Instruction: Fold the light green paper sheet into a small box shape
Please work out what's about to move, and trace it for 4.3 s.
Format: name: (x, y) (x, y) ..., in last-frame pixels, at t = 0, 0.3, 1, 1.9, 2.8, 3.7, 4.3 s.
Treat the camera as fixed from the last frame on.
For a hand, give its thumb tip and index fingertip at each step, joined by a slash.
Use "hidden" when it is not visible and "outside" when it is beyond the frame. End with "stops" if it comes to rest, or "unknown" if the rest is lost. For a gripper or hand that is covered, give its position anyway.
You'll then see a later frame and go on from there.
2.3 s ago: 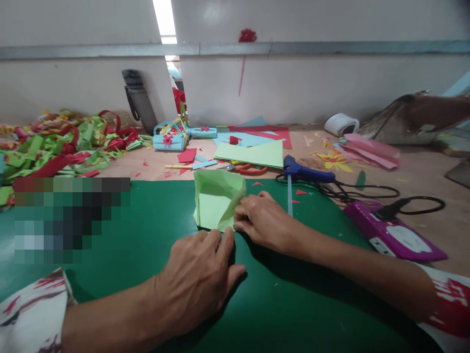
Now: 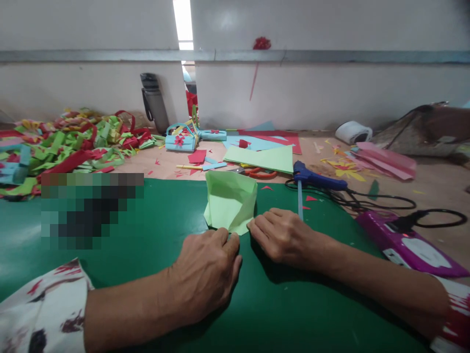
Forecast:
partly folded light green paper box: (230, 203) (230, 203) (230, 203) (236, 199) (274, 199) (266, 193) (257, 194)
left hand: (238, 256)/(233, 257) (238, 255)/(233, 257) (239, 256)/(234, 258) (246, 248)/(246, 235) (259, 208)/(249, 212) (269, 202)/(256, 214) (264, 203)/(256, 209)
right hand: (255, 232)/(259, 240) (251, 239)/(255, 245) (250, 238)/(255, 244) (257, 215)/(237, 213) (285, 186)/(275, 192) (283, 187)/(280, 180) (275, 195)/(273, 205)

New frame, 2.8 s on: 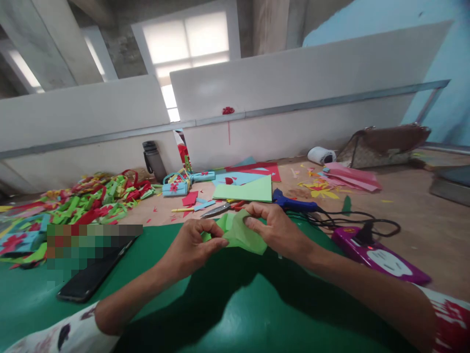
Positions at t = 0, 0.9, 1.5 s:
partly folded light green paper box: (239, 230) (226, 228) (224, 229)
right hand: (244, 219)/(239, 225) (237, 221)/(234, 216) (238, 227)/(239, 236)

